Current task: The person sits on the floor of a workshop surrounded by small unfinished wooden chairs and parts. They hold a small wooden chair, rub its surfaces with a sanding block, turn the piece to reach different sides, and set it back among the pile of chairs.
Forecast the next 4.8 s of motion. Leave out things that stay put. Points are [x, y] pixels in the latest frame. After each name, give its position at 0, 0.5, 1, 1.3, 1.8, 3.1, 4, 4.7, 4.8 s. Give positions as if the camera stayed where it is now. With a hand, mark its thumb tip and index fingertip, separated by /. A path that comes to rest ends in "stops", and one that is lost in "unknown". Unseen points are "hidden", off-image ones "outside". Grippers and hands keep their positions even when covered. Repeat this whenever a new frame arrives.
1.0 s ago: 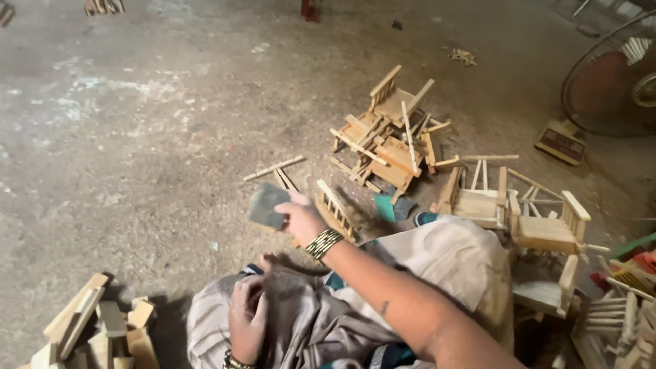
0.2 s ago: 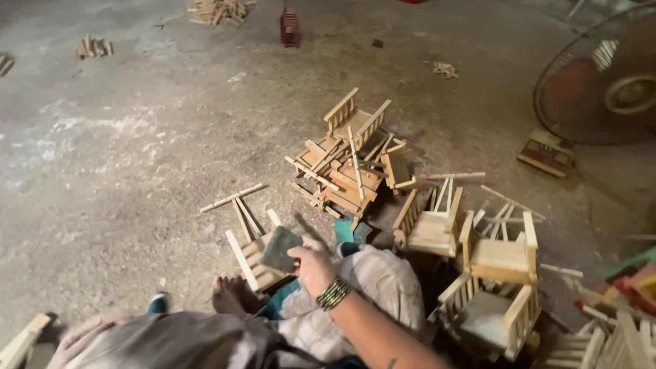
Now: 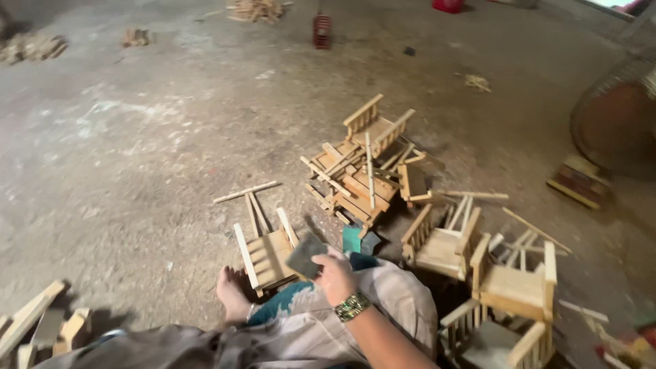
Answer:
grey sanding block: [305, 257] [342, 265] [325, 208] [316, 239] [283, 280] [273, 253] [286, 276] [286, 265] [289, 292]
small wooden chair with T-shaped handle: [270, 256] [270, 256] [270, 256] [276, 262] [283, 265] stops
left hand: [213, 280]/[211, 270] [243, 263]/[239, 255] [213, 218]/[215, 211] [265, 239]/[240, 227] [271, 279]/[248, 252] [267, 276]/[245, 250] stops
right hand: [315, 257]/[312, 246] [350, 266]/[344, 253] [332, 211]/[331, 201] [317, 238]/[317, 225] [286, 284]/[280, 272] [283, 264]/[270, 249] [289, 283]/[283, 272] [287, 276]/[282, 264] [290, 294]/[279, 280]

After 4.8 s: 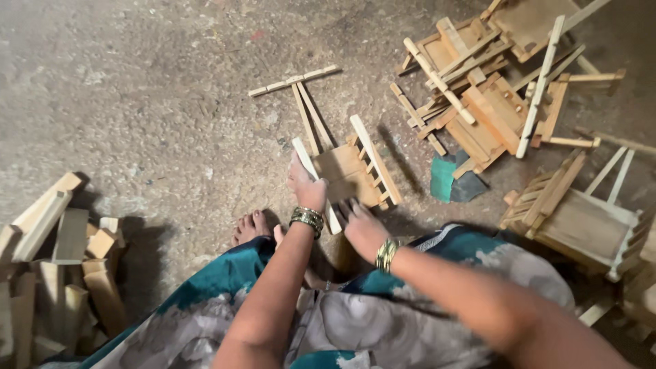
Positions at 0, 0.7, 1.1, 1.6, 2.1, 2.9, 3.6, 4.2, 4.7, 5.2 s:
grey sanding block: [345, 210] [351, 206] [333, 156] [425, 162] [415, 169] [399, 181] [403, 174] [382, 164] [375, 159] [359, 183]
small wooden chair with T-shaped handle: [343, 176] [344, 176] [339, 175] [337, 177] [354, 172] [364, 157] [345, 188] [338, 185] [347, 178] [352, 177]
left hand: [321, 181]/[293, 148] [320, 183]/[295, 149] [319, 180]/[293, 147] [308, 205]/[320, 189] [335, 171]/[336, 169] [331, 158]/[333, 129] [333, 162]/[316, 153] [315, 161]/[301, 152] [303, 210]/[289, 193] [306, 201]/[293, 187]
right hand: [346, 214]/[334, 194] [351, 212]/[346, 193] [336, 167]/[330, 146] [435, 155]/[423, 147] [389, 157]/[389, 159] [401, 155]/[385, 158] [402, 148]/[397, 163] [373, 176]/[378, 176] [384, 161]/[386, 130] [373, 191]/[350, 182]

